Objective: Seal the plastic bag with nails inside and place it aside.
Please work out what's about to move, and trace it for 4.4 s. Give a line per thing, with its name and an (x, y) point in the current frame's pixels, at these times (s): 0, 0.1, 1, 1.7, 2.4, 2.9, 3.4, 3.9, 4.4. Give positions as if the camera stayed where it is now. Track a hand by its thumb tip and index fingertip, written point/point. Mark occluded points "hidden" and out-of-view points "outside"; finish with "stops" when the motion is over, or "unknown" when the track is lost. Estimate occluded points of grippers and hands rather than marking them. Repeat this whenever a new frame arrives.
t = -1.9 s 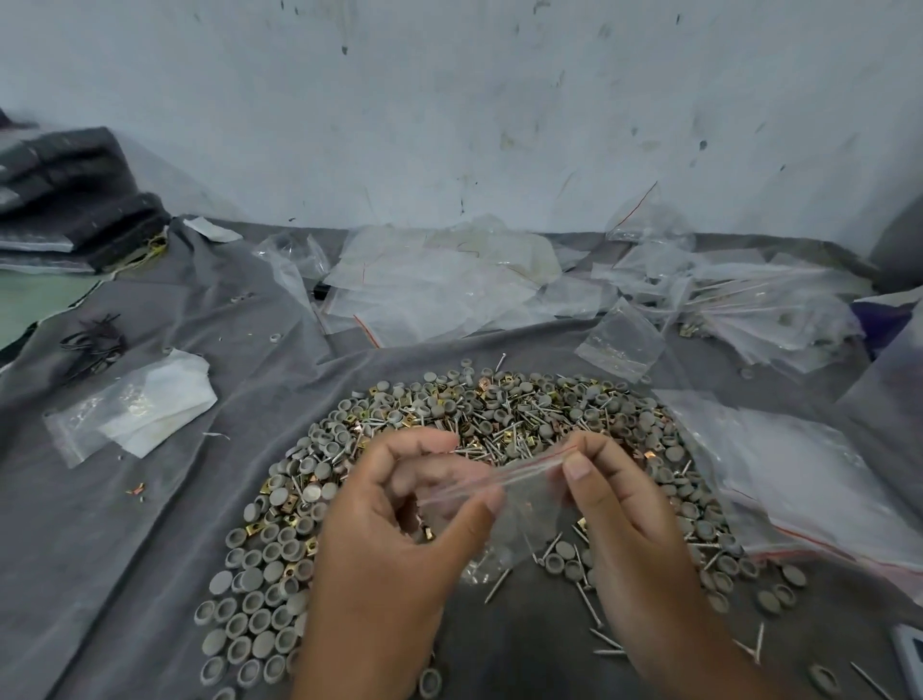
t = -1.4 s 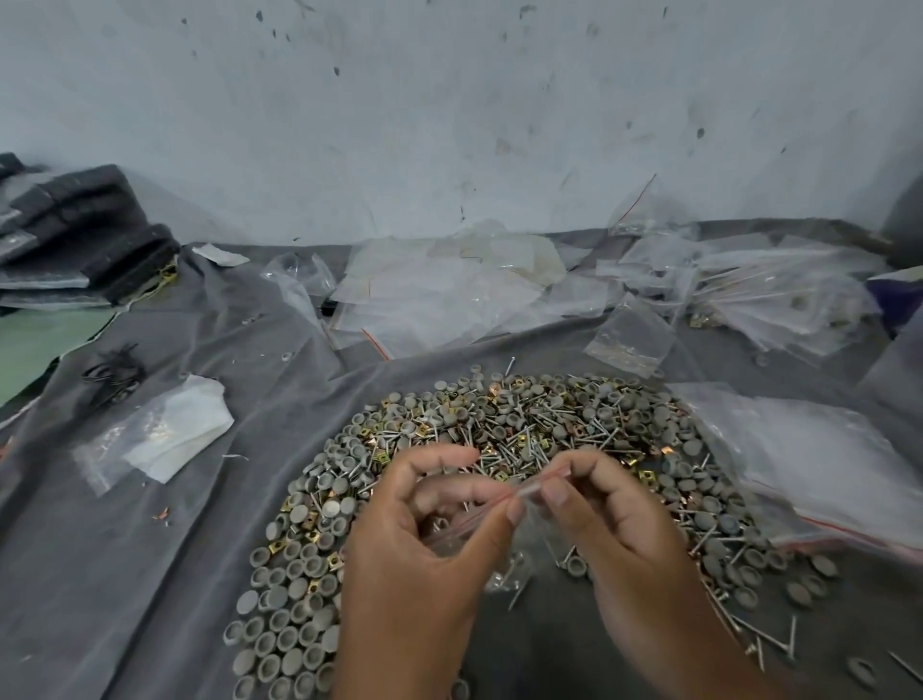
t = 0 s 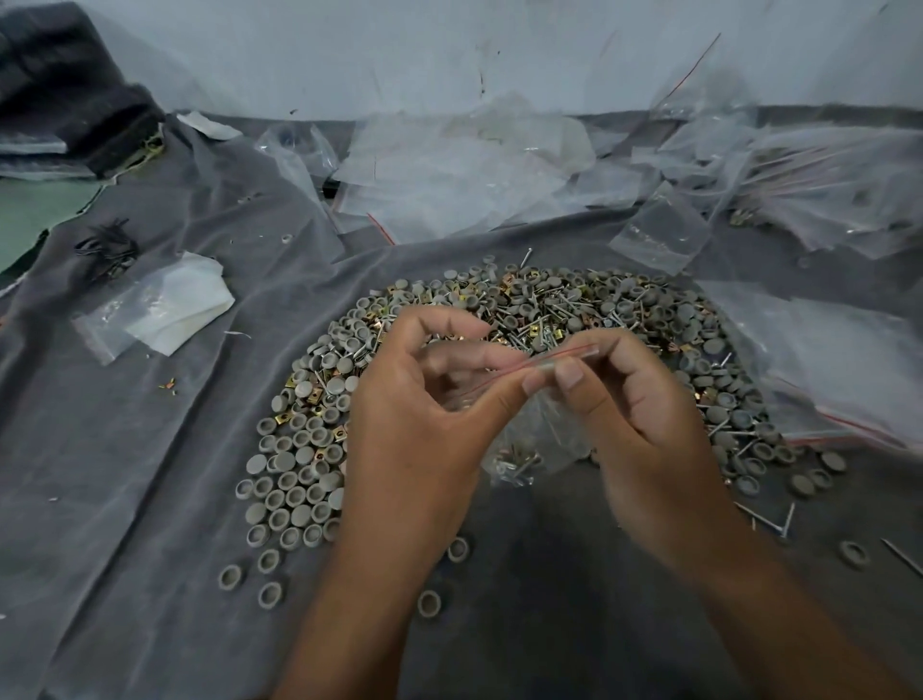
clear zip bag with red strip: (528, 421) (535, 412) (561, 397) (553, 417) (550, 423) (541, 421) (542, 411) (547, 404) (555, 406)
left hand: (548, 371)/(485, 329) (536, 367)/(484, 327) (502, 360)/(455, 322) (525, 364)/(483, 324) (540, 370)/(496, 345) (537, 381)/(494, 340) (558, 384)/(502, 333) (552, 373)/(487, 327) (540, 369)/(474, 323)
right hand: (565, 360)/(543, 367) (573, 352)/(555, 359) (601, 337)/(576, 338) (555, 377)/(583, 335) (565, 372)/(594, 316) (565, 380)/(607, 335) (574, 376)/(616, 330) (566, 365)/(627, 329) (602, 358)/(635, 312)

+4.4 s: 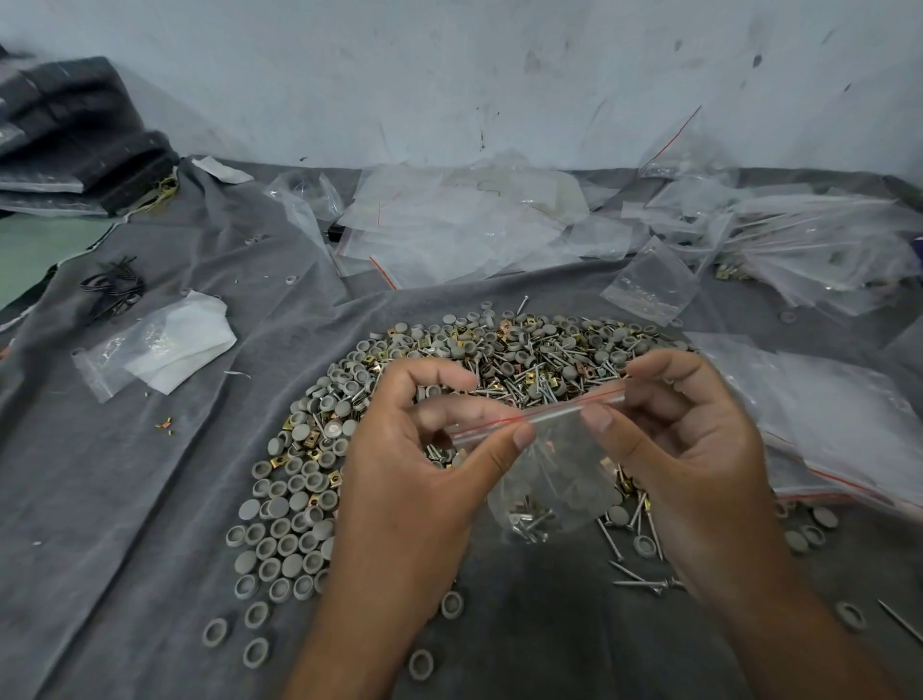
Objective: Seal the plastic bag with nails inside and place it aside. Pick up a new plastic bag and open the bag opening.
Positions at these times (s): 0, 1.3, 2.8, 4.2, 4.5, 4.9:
clear zip bag with red strip: (551, 465) (658, 294) hidden hidden hidden hidden
clear zip bag with red strip: (845, 424) (845, 424) (878, 428) (510, 421) (431, 417) (360, 379)
left hand: (537, 428)/(474, 381) (533, 401)/(467, 354) (499, 410)/(474, 362) (502, 427)/(484, 420) (419, 385)/(446, 393) (325, 379)/(367, 359)
right hand: (596, 419)/(628, 375) (672, 202)/(682, 190) (918, 523)/outside (584, 402)/(603, 396) (508, 451)/(515, 429) (412, 645)/(400, 568)

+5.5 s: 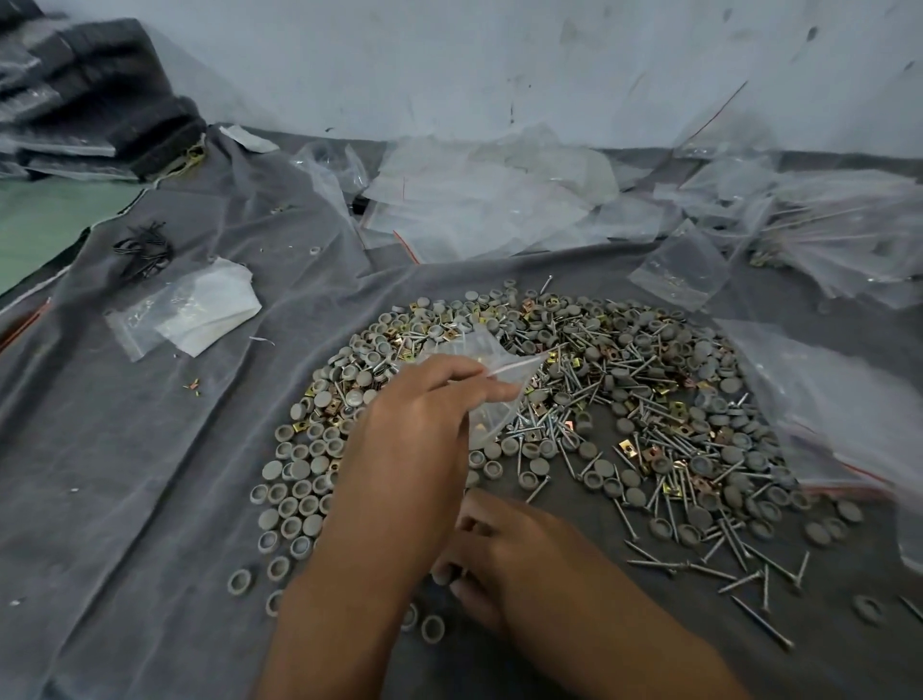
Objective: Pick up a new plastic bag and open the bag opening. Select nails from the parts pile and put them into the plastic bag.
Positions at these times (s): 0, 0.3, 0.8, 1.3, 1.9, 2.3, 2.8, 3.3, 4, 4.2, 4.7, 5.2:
clear zip bag with red strip: (487, 382) (486, 387) (474, 397) (503, 419) (434, 371) (461, 388) (498, 412) (431, 365) (448, 382) (492, 404) (492, 401) (474, 391)
left hand: (455, 403)/(506, 386) (506, 425)/(509, 367) (502, 447)/(479, 358) (538, 465)/(520, 379) (464, 420)/(436, 339) (495, 431)/(466, 344) (527, 457)/(510, 369) (464, 412)/(433, 324) (468, 431)/(446, 347) (511, 441)/(500, 363) (513, 440)/(501, 356) (496, 433)/(477, 349)
right hand: (446, 571)/(426, 558) (456, 589)/(448, 580) (441, 535)/(432, 533) (534, 393)/(533, 369) (453, 573)/(469, 539) (386, 627)/(389, 578) (531, 403)/(534, 353) (453, 515)/(454, 489) (462, 476)/(450, 471) (518, 391)/(511, 379) (535, 383)/(530, 359) (556, 438)/(579, 415)

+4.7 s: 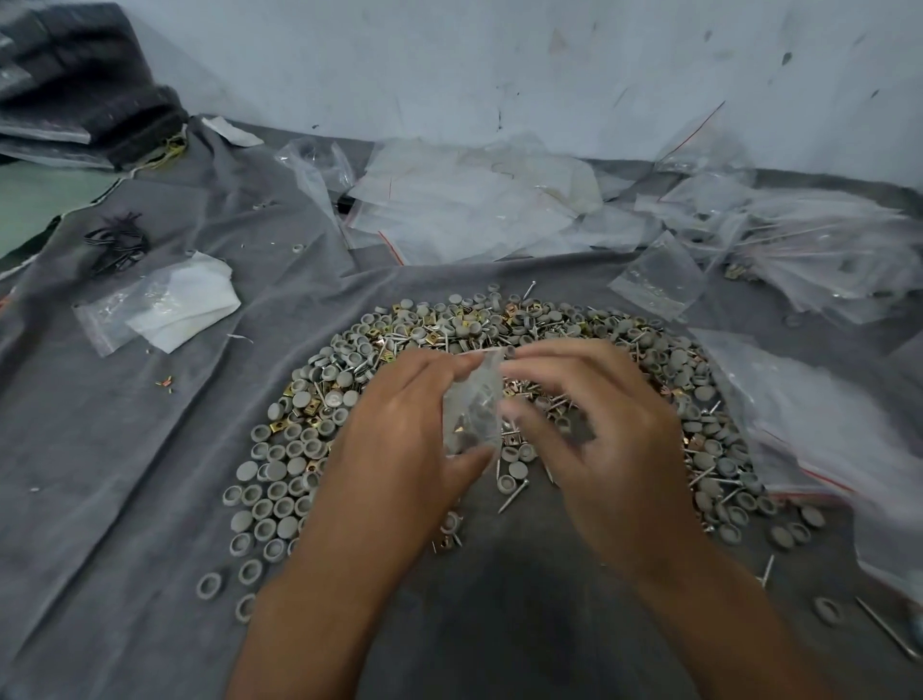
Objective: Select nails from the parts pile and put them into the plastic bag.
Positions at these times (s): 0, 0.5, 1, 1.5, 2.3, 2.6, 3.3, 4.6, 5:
clear zip bag with red strip: (472, 404) (454, 394) (459, 398) (466, 403) (481, 408) stops
left hand: (492, 444)/(482, 360) (475, 436)/(458, 352) (484, 441)/(469, 355) (486, 450)/(474, 361) (501, 452)/(488, 367) (502, 452)/(491, 367) (502, 458)/(488, 371) (506, 458)/(491, 373) (506, 451)/(496, 373)
right hand: (514, 387)/(510, 364) (535, 441)/(558, 419) (520, 429)/(536, 422) (532, 430)/(532, 423) (540, 381)/(526, 375) (503, 420)/(492, 401) (525, 445)/(537, 418) (553, 389)/(551, 384) (500, 410)/(508, 398)

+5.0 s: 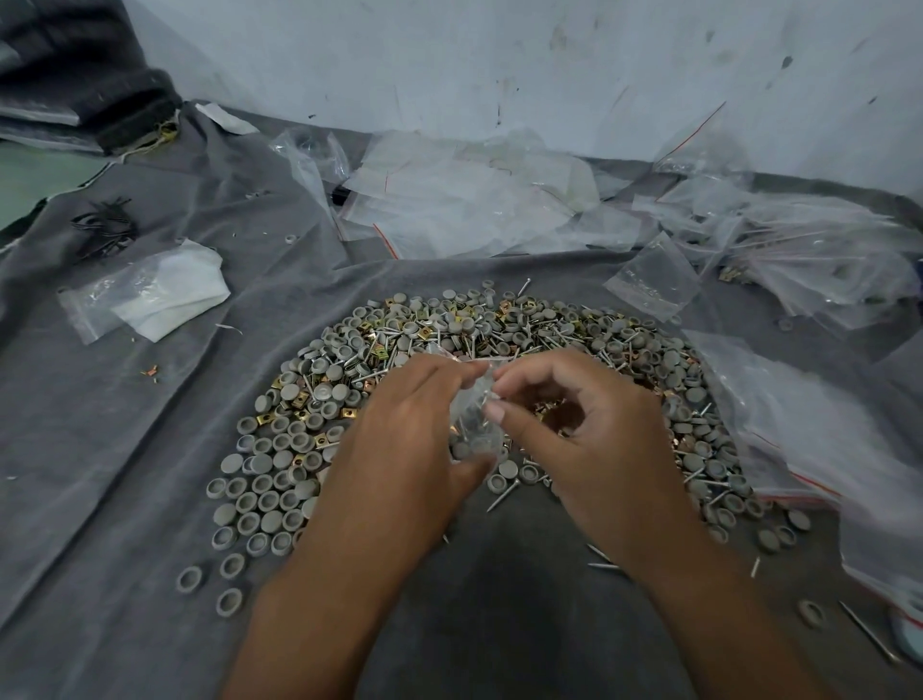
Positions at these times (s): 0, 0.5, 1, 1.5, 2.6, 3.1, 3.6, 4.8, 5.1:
clear zip bag with red strip: (475, 411) (477, 412) (476, 410) (469, 409) (460, 403) (450, 395) (451, 392) (479, 410) (481, 409)
left hand: (495, 449)/(487, 370) (496, 448)/(485, 368) (501, 456)/(486, 365) (493, 455)/(477, 362) (485, 446)/(468, 359) (470, 447)/(455, 356) (482, 444)/(463, 348) (504, 453)/(487, 363) (502, 454)/(486, 361)
right hand: (489, 407)/(498, 395) (501, 419)/(486, 385) (544, 467)/(548, 453) (522, 456)/(533, 458) (592, 353)/(600, 348) (513, 352)/(525, 350) (535, 384)/(528, 372) (504, 398)/(506, 381) (506, 378)/(540, 341)

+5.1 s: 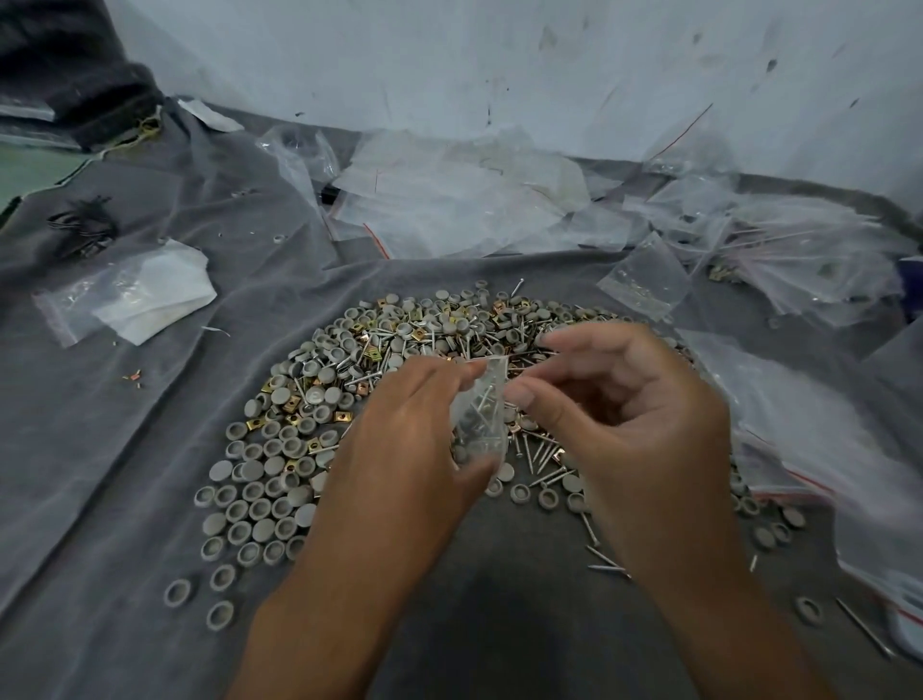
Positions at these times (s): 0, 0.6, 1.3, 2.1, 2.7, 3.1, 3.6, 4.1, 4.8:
right hand: (508, 380)/(542, 342) (511, 399)/(533, 352) (598, 349)/(599, 348) (541, 389)/(536, 388) (564, 370)/(561, 384) (533, 401)/(526, 382) (532, 379)/(536, 376) (540, 343)/(587, 345) (496, 385)/(491, 360)

